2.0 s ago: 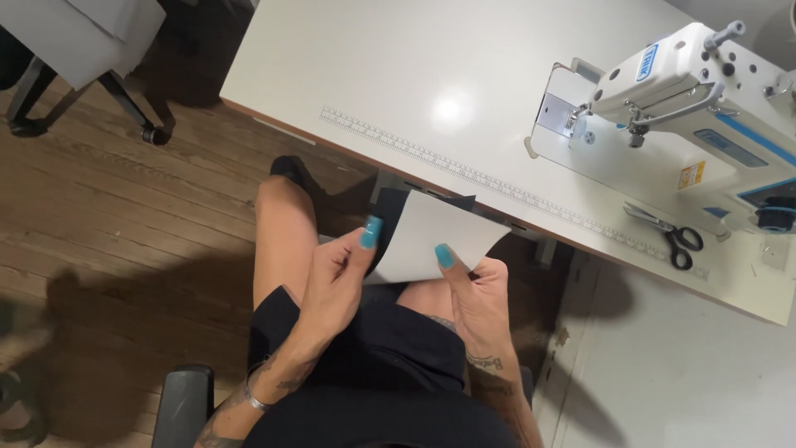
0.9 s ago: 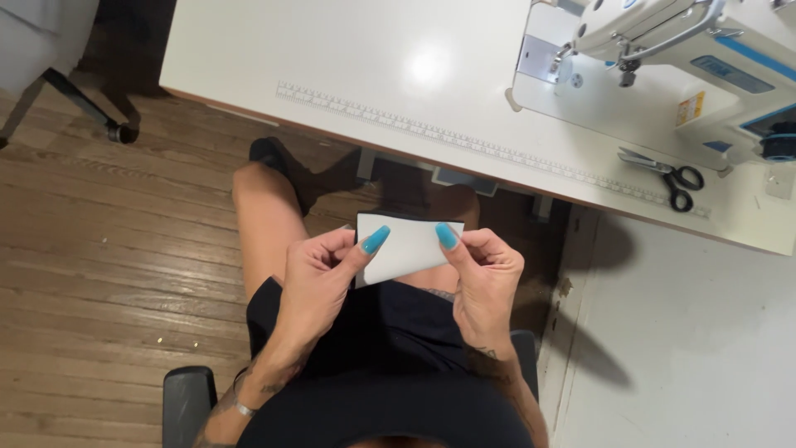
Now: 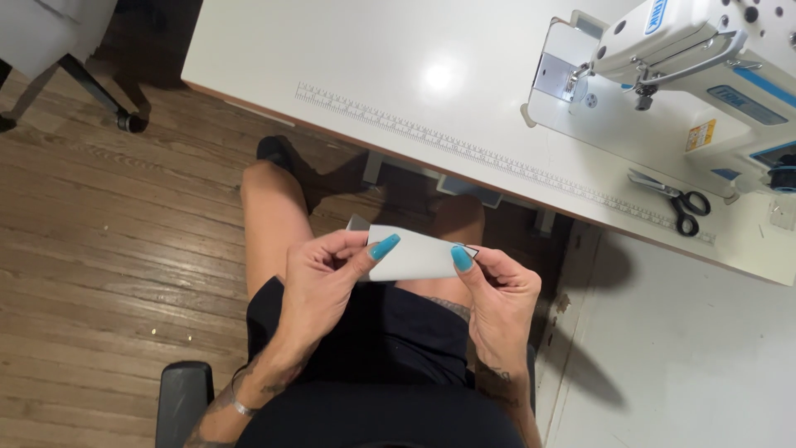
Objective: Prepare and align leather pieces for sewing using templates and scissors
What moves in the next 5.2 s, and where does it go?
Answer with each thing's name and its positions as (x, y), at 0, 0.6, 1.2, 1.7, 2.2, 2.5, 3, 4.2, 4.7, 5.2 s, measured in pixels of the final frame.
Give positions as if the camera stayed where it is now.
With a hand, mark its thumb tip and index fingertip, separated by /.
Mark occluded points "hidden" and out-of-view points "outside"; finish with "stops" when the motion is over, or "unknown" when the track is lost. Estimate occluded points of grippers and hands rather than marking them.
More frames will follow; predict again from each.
long white and black layered leather strip: (414, 255) (423, 255) (444, 277) (585, 298) (532, 287) (504, 280) (432, 277) (384, 110) (411, 106) (410, 95)
left hand: (391, 241)/(392, 232) (388, 244)/(391, 232) (430, 263)/(432, 252) (433, 291)/(448, 293) (403, 288)/(406, 278) (353, 265)/(355, 264) (246, 238)/(241, 245) (561, 145)/(592, 135) outside (575, 130)/(576, 102)
right hand: (452, 248)/(458, 242) (462, 251)/(461, 246) (480, 274)/(485, 235) outside (762, 279)/(750, 258) (745, 290)/(737, 303) (674, 300)/(662, 304) (574, 192)/(560, 209) (591, 189)/(573, 205) (588, 179)/(569, 190)

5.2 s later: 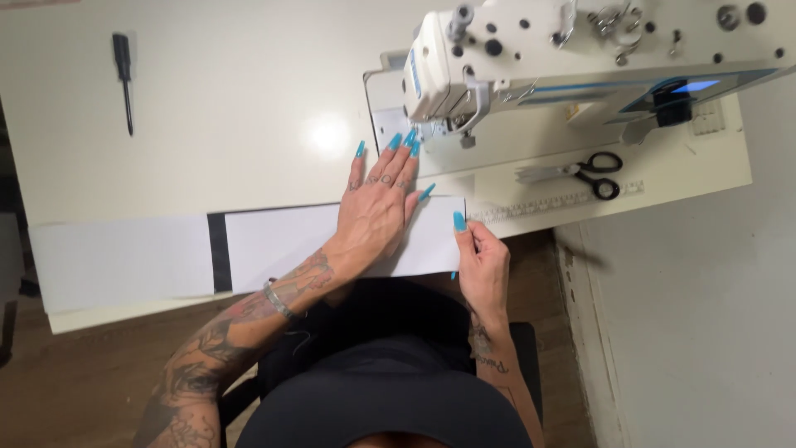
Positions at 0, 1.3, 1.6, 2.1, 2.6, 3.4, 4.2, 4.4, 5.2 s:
long white and black layered leather strip: (246, 250) (246, 255) (245, 254) (244, 251) (253, 258) (253, 260) (258, 264) (259, 259) (242, 252)
left hand: (423, 190)/(415, 155) (401, 172)/(410, 153) (402, 170)/(407, 151) (399, 189)/(411, 162) (380, 159)/(400, 131) (388, 170)/(404, 143) (389, 140)/(396, 99) (373, 107)/(376, 64) (249, 294)/(216, 230)
right hand: (463, 225)/(452, 241) (465, 237)/(455, 256) (466, 236)/(456, 255) (467, 239)/(457, 260) (462, 240)/(460, 265) (467, 243)/(458, 262) (456, 240)/(455, 263) (456, 230)/(454, 252) (456, 210)/(449, 221)

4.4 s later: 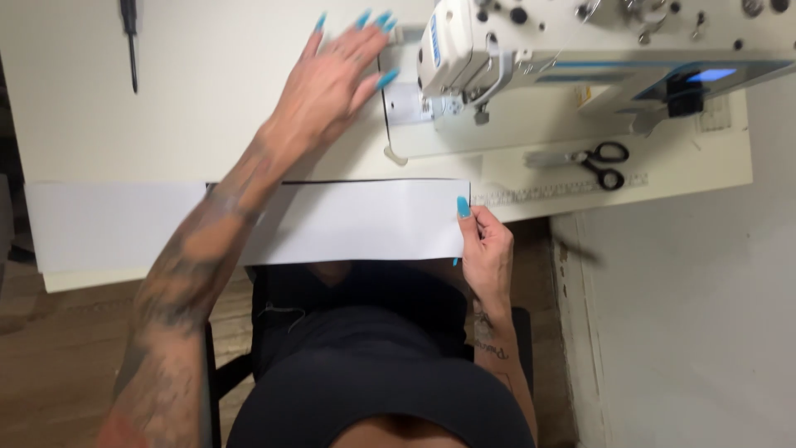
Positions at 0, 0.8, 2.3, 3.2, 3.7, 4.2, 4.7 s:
long white and black layered leather strip: (261, 227) (243, 219) (241, 183) (229, 168) (231, 132) (221, 153) (229, 148)
left hand: (386, 76)/(392, 32) (249, 261)/(218, 194) (232, 229)/(208, 166) (394, 197)/(408, 147) (387, 178)/(403, 134) stops
right hand: (462, 209)/(457, 231) (461, 191)/(453, 202) (438, 153)/(457, 142) (434, 141)/(456, 127) (429, 118)/(441, 110) (432, 134)/(447, 126) (432, 125)/(442, 119)

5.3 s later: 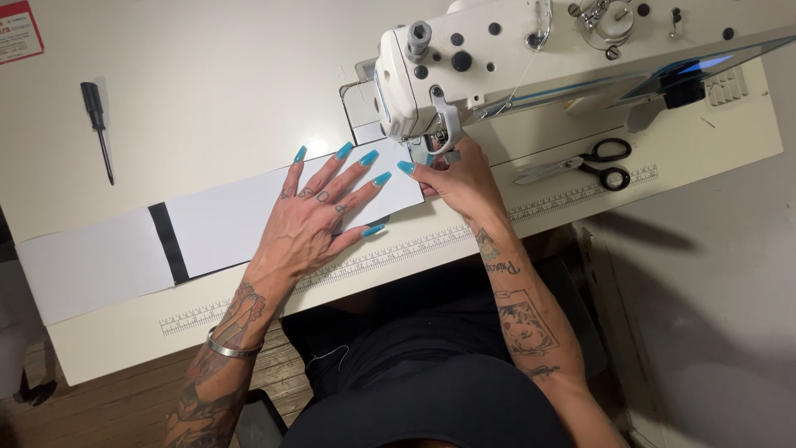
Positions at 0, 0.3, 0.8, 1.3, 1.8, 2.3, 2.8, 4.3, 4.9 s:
long white and black layered leather strip: (214, 228) (213, 230) (214, 231) (211, 234) (216, 247) (214, 271) (213, 277) (211, 256) (217, 262)
left hand: (374, 230)/(384, 182) (373, 229)/(383, 183) (375, 230)/(385, 184) (377, 228)/(383, 182) (401, 226)/(399, 187) (402, 240)/(403, 202) (398, 244)/(397, 212) (392, 229)/(398, 197) (395, 234)/(401, 204)
right hand: (411, 167)/(433, 155) (412, 167)/(432, 152) (408, 166)/(431, 155) (422, 190)/(445, 169) (427, 209)/(447, 181) (426, 267)/(416, 236) (417, 310)/(417, 251) (629, 187)/(613, 158) (622, 190)/(640, 155)

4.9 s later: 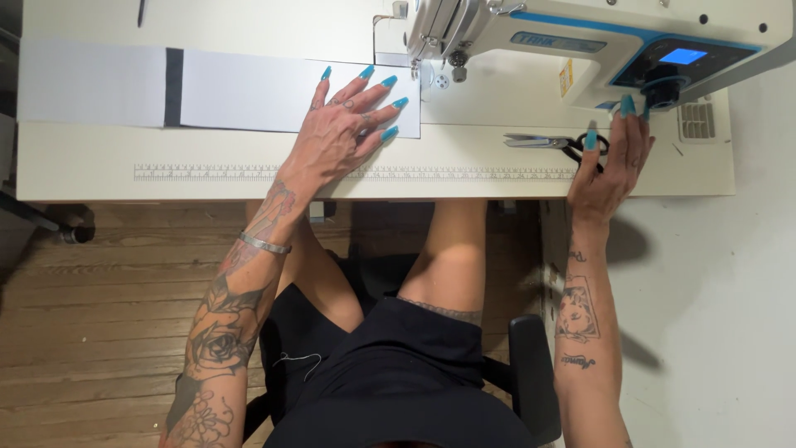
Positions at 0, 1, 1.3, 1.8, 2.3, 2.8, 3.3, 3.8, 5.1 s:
long white and black layered leather strip: (218, 91) (213, 61) (215, 56) (214, 44) (214, 38) (213, 35) (217, 50) (223, 28) (234, 84)
left hand: (388, 131)/(401, 108) (381, 95)/(396, 81) (381, 86)/(396, 72) (388, 65)/(398, 57) (379, 56)/(396, 40) (386, 65)/(397, 52) (390, 62)/(397, 48) (382, 35)/outside (375, 74)/(357, 82)
right hand: (596, 143)/(617, 116) (594, 141)/(619, 115) (593, 141)/(618, 114) (594, 139)/(617, 113) (595, 134)/(601, 120) (595, 132)/(597, 119) (596, 141)/(627, 117) (601, 131)/(628, 111) (642, 188)/(645, 168)

